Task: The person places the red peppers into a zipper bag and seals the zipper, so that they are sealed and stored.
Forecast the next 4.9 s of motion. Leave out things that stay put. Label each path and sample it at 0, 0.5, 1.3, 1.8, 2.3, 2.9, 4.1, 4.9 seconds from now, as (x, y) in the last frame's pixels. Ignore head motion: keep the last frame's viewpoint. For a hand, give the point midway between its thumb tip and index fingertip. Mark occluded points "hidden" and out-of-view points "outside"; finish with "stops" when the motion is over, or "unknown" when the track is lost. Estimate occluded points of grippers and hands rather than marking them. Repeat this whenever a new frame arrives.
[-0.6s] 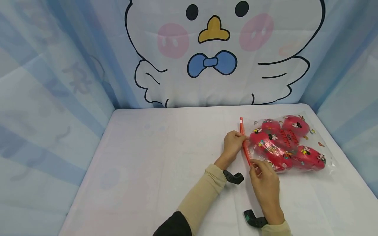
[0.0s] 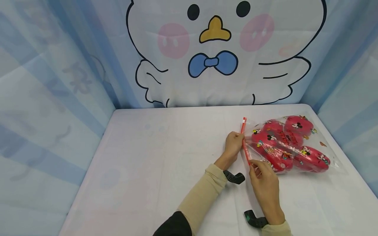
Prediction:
clear zipper bag of red peppers: (287, 145) (287, 146) (282, 147) (281, 148) (273, 145) (262, 139) (263, 145) (262, 145)
left hand: (245, 136) (246, 139) (237, 131) (236, 127) (227, 132) (219, 148) (232, 174) (232, 176)
right hand: (250, 164) (252, 165) (256, 175) (257, 178) (262, 177) (271, 169) (241, 180) (234, 175)

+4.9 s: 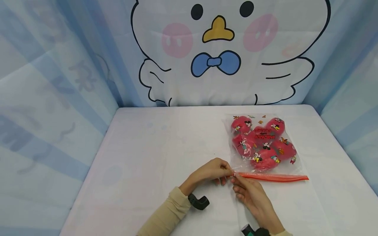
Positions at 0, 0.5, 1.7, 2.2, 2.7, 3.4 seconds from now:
clear zipper bag of red peppers: (263, 146) (263, 145) (260, 146) (259, 145) (252, 143) (240, 142)
left hand: (232, 175) (233, 176) (224, 169) (221, 167) (210, 160) (195, 144)
right hand: (235, 174) (235, 174) (265, 173) (284, 176) (282, 174) (253, 181)

